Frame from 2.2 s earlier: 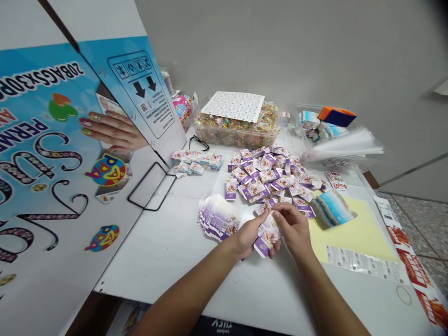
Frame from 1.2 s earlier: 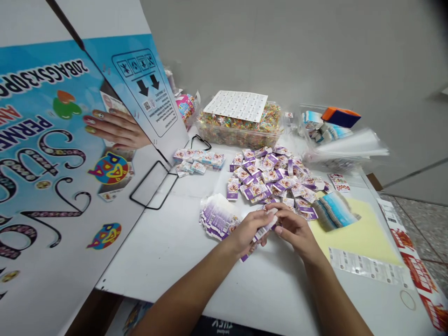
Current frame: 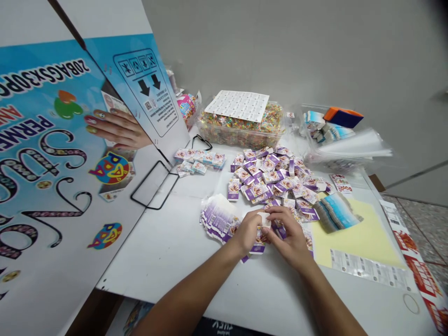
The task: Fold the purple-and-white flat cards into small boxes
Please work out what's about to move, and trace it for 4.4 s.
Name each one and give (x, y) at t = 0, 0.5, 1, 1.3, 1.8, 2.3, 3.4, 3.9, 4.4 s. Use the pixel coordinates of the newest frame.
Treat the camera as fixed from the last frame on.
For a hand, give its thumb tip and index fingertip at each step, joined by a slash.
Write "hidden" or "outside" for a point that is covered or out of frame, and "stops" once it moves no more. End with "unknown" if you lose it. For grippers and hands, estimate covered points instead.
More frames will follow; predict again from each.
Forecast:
purple-and-white card box: (260, 233) (261, 232) (267, 232) (277, 218) (270, 217) (273, 216) (263, 213) (269, 213) (269, 216)
left hand: (266, 222)/(265, 229) (261, 217)/(264, 218) unknown
right hand: (265, 227)/(266, 221) (264, 233)/(259, 222) (264, 231)/(267, 235) (279, 216)/(282, 207) (280, 211)/(278, 207) (285, 210)/(282, 208) (268, 225)/(267, 211) (272, 218)/(270, 201) (272, 219)/(271, 202)

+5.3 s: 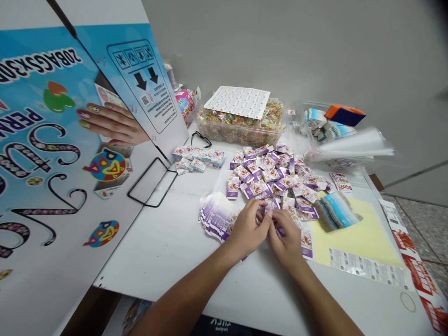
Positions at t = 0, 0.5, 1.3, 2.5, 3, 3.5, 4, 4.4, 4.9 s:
purple-and-white card box: (267, 211) (278, 210) (278, 210) (278, 210) hidden hidden hidden hidden hidden
purple-and-white card box: hidden hidden hidden hidden (270, 209) (270, 212) (278, 220) (277, 219) (264, 220)
left hand: (271, 212)/(270, 205) (262, 201)/(267, 204) (264, 202)/(269, 205) (268, 205)/(270, 210) (270, 204)/(266, 210) (268, 204)/(268, 212) (277, 232)/(281, 208) (281, 225)/(272, 233) (267, 203)/(277, 227)
right hand: (270, 221)/(265, 219) (241, 249)/(237, 232) (248, 250)/(243, 226) unknown

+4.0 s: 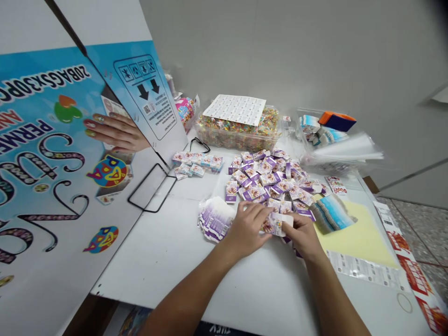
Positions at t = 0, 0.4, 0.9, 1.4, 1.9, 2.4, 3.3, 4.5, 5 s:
purple-and-white card box: (276, 224) (275, 223) (262, 224) (258, 231) (266, 220) (269, 221) (281, 153) stops
left hand: (275, 235)/(278, 212) (279, 228)/(271, 236) (264, 207)/(275, 230) (261, 212)/(263, 226) (274, 219)/(273, 218) (276, 221)/(278, 220) (252, 201)/(242, 194) unknown
right hand: (278, 221)/(283, 233) (284, 220)/(280, 222) (274, 218)/(275, 210) (265, 225)/(261, 230) (275, 215)/(272, 213) (279, 214)/(277, 216) (293, 209)/(292, 194) unknown

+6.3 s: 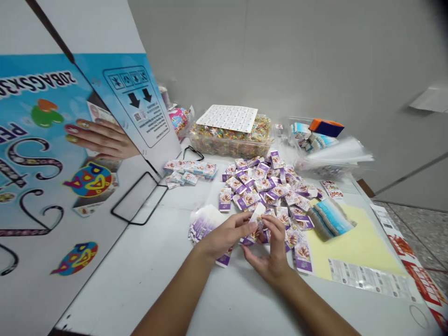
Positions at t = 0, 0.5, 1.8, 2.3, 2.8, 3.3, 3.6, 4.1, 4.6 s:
purple-and-white card box: (254, 225) (262, 229) (255, 237) (249, 234) (257, 226) (260, 224) (256, 226) (255, 229) (256, 224)
left hand: (260, 223)/(262, 225) (266, 250)/(267, 232) (264, 225)/(263, 236) (251, 223)/(256, 230) (259, 217)/(260, 217) (260, 225)/(265, 220) (256, 223)/(262, 217) (256, 227)/(265, 223) (251, 219)/(254, 209)
right hand: (247, 243)/(263, 220) (264, 252)/(272, 231) (261, 235)/(259, 231) (258, 235)/(254, 226) (265, 227)/(267, 213) (268, 223)/(266, 223) (263, 228)/(260, 225) (262, 229)/(259, 229) (260, 229)/(259, 224)

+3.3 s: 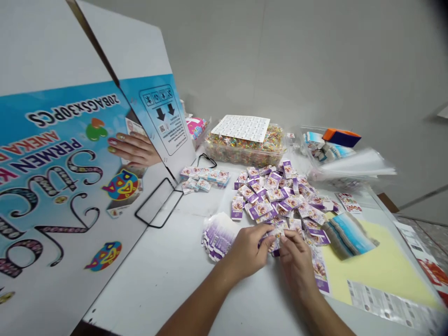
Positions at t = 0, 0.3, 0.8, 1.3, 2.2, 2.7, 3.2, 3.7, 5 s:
purple-and-white card box: hidden hidden hidden hidden hidden (253, 234) (267, 231) (278, 250) (264, 256)
left hand: (274, 237)/(280, 232) (270, 234)/(276, 229) (271, 239)/(280, 235) (265, 230)/(268, 220) (253, 232)/(255, 220) (249, 228)/(252, 218) (267, 224)/(278, 235) (284, 263)/(289, 259) (280, 267)/(272, 276)
right hand: (282, 235)/(280, 235) (277, 240)/(274, 236) (276, 241)/(273, 241) (274, 241)/(272, 236) (241, 266)/(234, 246) (251, 259)/(255, 236) (262, 248)/(282, 225) (289, 259)/(286, 236) (247, 271)/(255, 248)

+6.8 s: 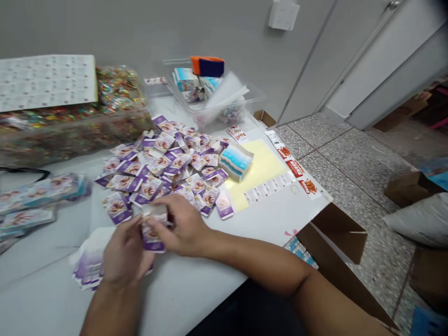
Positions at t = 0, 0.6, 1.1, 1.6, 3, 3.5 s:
purple-and-white card box: (154, 229) (153, 222) (139, 223) hidden hidden hidden
purple-and-white card box: hidden hidden hidden hidden (141, 236) (155, 238)
left hand: (126, 227)/(135, 217) (154, 213)/(164, 209) (126, 213)/(135, 213) (56, 270)/(68, 245) (136, 221)/(156, 228) (154, 213)/(171, 223)
right hand: (146, 221)/(146, 206) (158, 206)/(162, 208) (143, 226)/(145, 212) (144, 238)/(140, 227) (148, 252)/(145, 209) (156, 221)/(158, 210)

